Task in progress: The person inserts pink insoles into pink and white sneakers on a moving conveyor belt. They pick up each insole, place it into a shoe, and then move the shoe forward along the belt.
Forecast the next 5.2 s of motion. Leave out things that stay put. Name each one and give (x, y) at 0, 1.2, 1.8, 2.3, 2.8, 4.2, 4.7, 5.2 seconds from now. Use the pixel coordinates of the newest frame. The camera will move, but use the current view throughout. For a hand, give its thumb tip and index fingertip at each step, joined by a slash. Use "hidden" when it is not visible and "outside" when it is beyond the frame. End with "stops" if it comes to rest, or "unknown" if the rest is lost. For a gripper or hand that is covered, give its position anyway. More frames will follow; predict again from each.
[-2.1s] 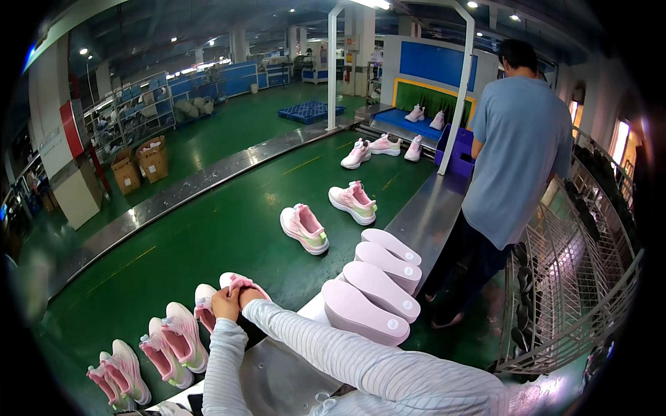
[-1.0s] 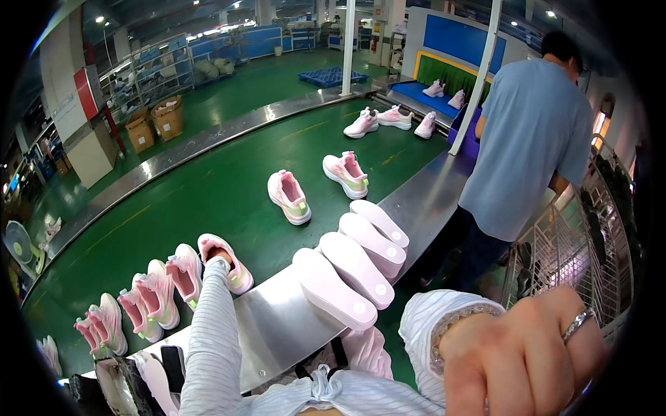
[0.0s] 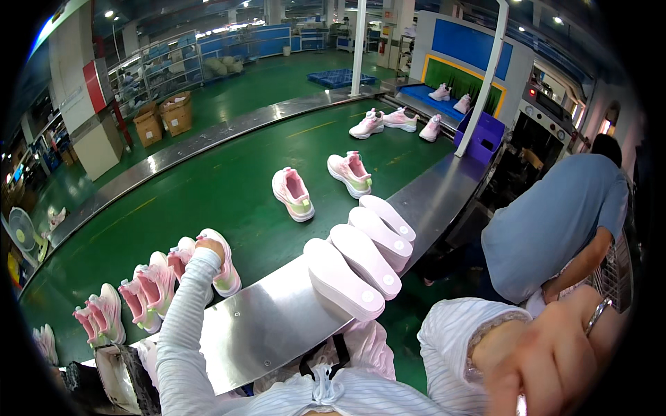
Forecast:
pink and white sneaker: (293, 193) (260, 239) (261, 241) (247, 233) (247, 229) (253, 244) (264, 231) (265, 223)
pink and white sneaker: (350, 174) (350, 174) (350, 174) (350, 174) (350, 174) (290, 213) (289, 217) (292, 220)
pink insole: (343, 278) (347, 269) (265, 238) hidden hidden hidden hidden hidden
pink insole: (365, 260) (365, 260) (365, 260) (365, 260) (365, 260) (365, 260) (383, 230) (393, 225)
left hand: (215, 260)/(212, 256) (261, 236)/(239, 219) (248, 222)/(245, 228) (243, 225)/(243, 230) (239, 229)/(240, 230) (258, 248)/(255, 249) (262, 255)/(258, 247) (309, 230)/(302, 228)

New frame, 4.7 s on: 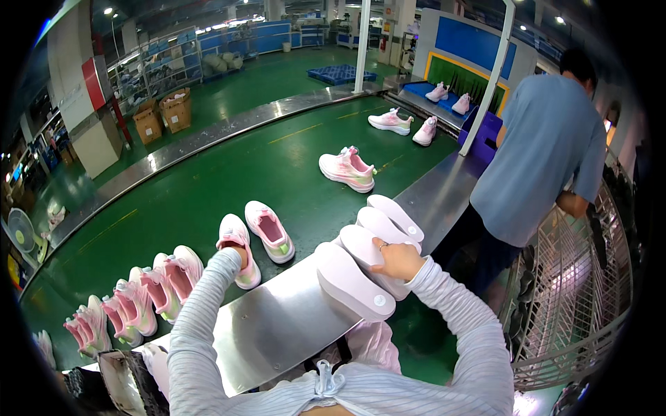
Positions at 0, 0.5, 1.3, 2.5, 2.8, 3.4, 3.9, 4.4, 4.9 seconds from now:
pink and white sneaker: (270, 231) (272, 235) (268, 233) (268, 236) (265, 239) (274, 235) (250, 238) stops
pink and white sneaker: (348, 170) (348, 170) (348, 170) (348, 170) (348, 170) (348, 170) (340, 172) (289, 222) (285, 231)
pink insole: (354, 281) (354, 281) (354, 281) (354, 281) (354, 281) (354, 281) (354, 281) (354, 281) (371, 255)
left hand: (240, 271)/(237, 262) (286, 249)/(280, 245) (262, 220)/(262, 224) (271, 244)/(266, 242) (258, 254)/(254, 253) (273, 244)/(269, 245) (360, 190)/(351, 181) (307, 242)/(295, 240) (281, 225)/(265, 203)
right hand: (373, 269)/(379, 241) (384, 254)/(389, 231) (261, 235)/(269, 233) (351, 275)/(353, 248) (351, 277)/(352, 249) (352, 279)/(352, 250) (358, 269)/(361, 249) (364, 273)/(368, 244) (382, 273)/(383, 243)

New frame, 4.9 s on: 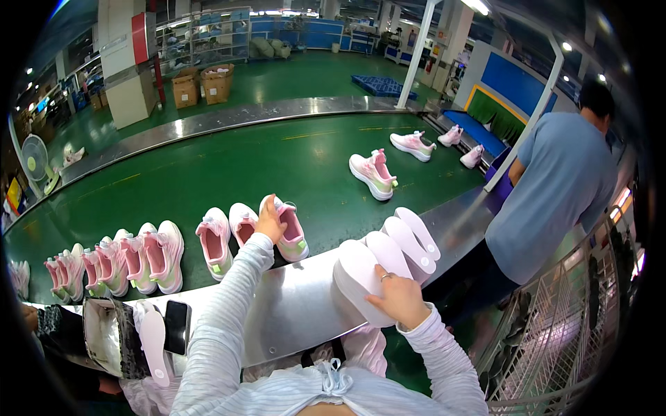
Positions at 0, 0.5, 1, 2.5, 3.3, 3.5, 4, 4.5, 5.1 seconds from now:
pink and white sneaker: (284, 229) (283, 228) (275, 219) (263, 233) (267, 226) (277, 225) (286, 221) (281, 214) (281, 214)
pink and white sneaker: (373, 175) (373, 175) (373, 175) (358, 175) (315, 216) (315, 216) (315, 216) (314, 213) (319, 223)
pink insole: (364, 276) (290, 226) hidden hidden hidden hidden hidden hidden hidden
pink insole: (389, 256) (389, 256) (389, 256) (389, 256) (400, 257) (398, 257) (401, 257) (385, 239) (334, 215)
left hand: (282, 222)/(272, 197) (274, 212)/(268, 205) (270, 215)/(270, 211) (266, 229)/(262, 221) (261, 255)/(259, 252) (276, 232)/(274, 230) (286, 216)/(275, 193) (322, 233)/(315, 227) (308, 200)/(305, 190)
right hand: (370, 297)/(379, 267) (303, 231)/(308, 230) (268, 225)/(267, 217) (350, 189)/(356, 184) (397, 264)/(402, 249) (396, 277)/(404, 251) (400, 276)/(412, 249) (392, 239)/(387, 243) (337, 219)/(330, 216)

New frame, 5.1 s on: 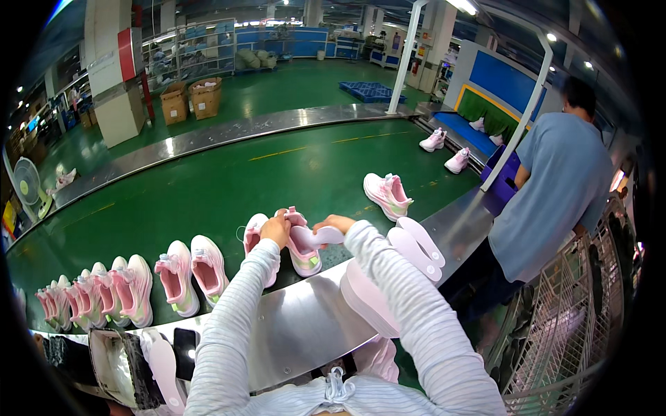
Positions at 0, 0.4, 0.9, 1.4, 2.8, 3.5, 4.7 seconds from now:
pink and white sneaker: (302, 244) (294, 235) (294, 235) (299, 241) (277, 244) (279, 247) (264, 236)
left hand: (288, 221)/(285, 210) (289, 225)/(287, 218) (290, 227)/(288, 221) (297, 224)/(293, 216) (280, 254)/(277, 250) (288, 264)/(286, 258) (252, 213)/(253, 209)
right hand: (318, 241)/(311, 238) (293, 235)/(296, 235) (287, 239)/(291, 227) (313, 262)/(309, 256) (369, 291)/(376, 266) (377, 289)/(383, 265) (382, 285)/(388, 260)

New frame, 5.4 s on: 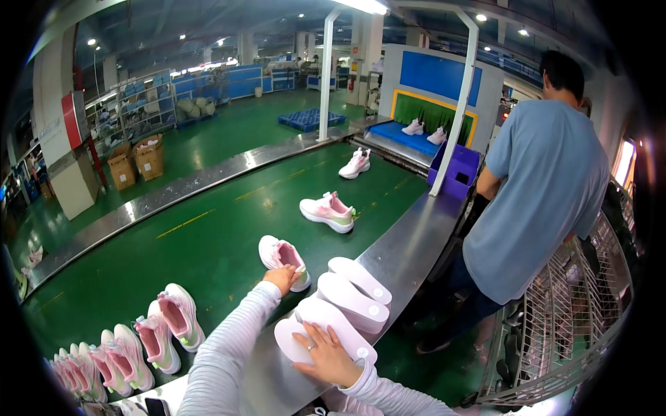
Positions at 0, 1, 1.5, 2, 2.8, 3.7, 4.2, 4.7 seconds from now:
pink and white sneaker: (284, 262) (236, 298) (222, 293) (224, 294) (235, 301) (232, 305) stops
pink insole: (295, 341) (283, 315) hidden hidden hidden hidden hidden hidden
left hand: (299, 276)/(292, 273) (223, 280)/(219, 279) (223, 293)/(220, 283) (220, 295)/(223, 289) (212, 291)/(222, 287) (211, 286)/(217, 286) (215, 292)/(220, 290) (232, 298)/(238, 296)
right hand: (295, 363)/(296, 334) (298, 332)/(300, 326) (229, 303)/(231, 302) (226, 294)/(224, 293) (321, 332)/(326, 307) (317, 361)/(314, 346) (326, 274)/(315, 261) (315, 220)/(316, 208)

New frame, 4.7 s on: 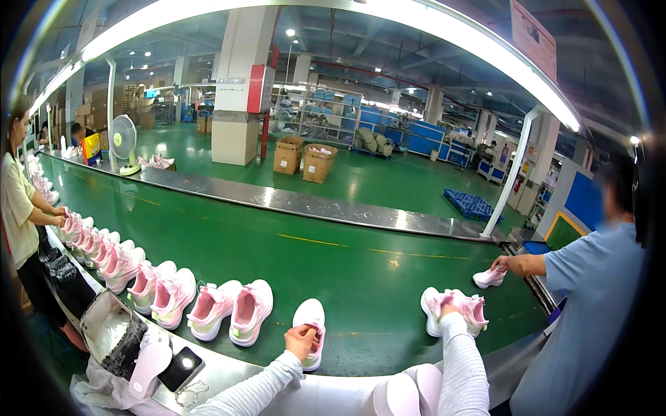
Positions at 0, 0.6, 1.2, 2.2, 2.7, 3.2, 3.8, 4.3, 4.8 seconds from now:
pink and white sneaker: (436, 310) (331, 332) (331, 332) (330, 338) (329, 325) (325, 324) (325, 334) (307, 326) (308, 327)
pink insole: (429, 387) (431, 384) (432, 381) (343, 333) hidden hidden hidden hidden hidden
left hand: (313, 329)/(319, 331) (156, 305)/(163, 311) (148, 325)/(144, 317) (330, 318)/(327, 306) (324, 320)/(323, 306) (321, 320)/(321, 308) (322, 324)/(322, 323) (297, 328)/(294, 327) (300, 336)/(298, 334)
right hand: (432, 310)/(439, 299) (393, 365)/(398, 349) (432, 403)/(452, 376) (338, 342)/(336, 339) (321, 332)/(323, 335) (308, 322)/(312, 317) (402, 378)/(414, 362) (416, 387)/(436, 373) (423, 387)/(442, 374)

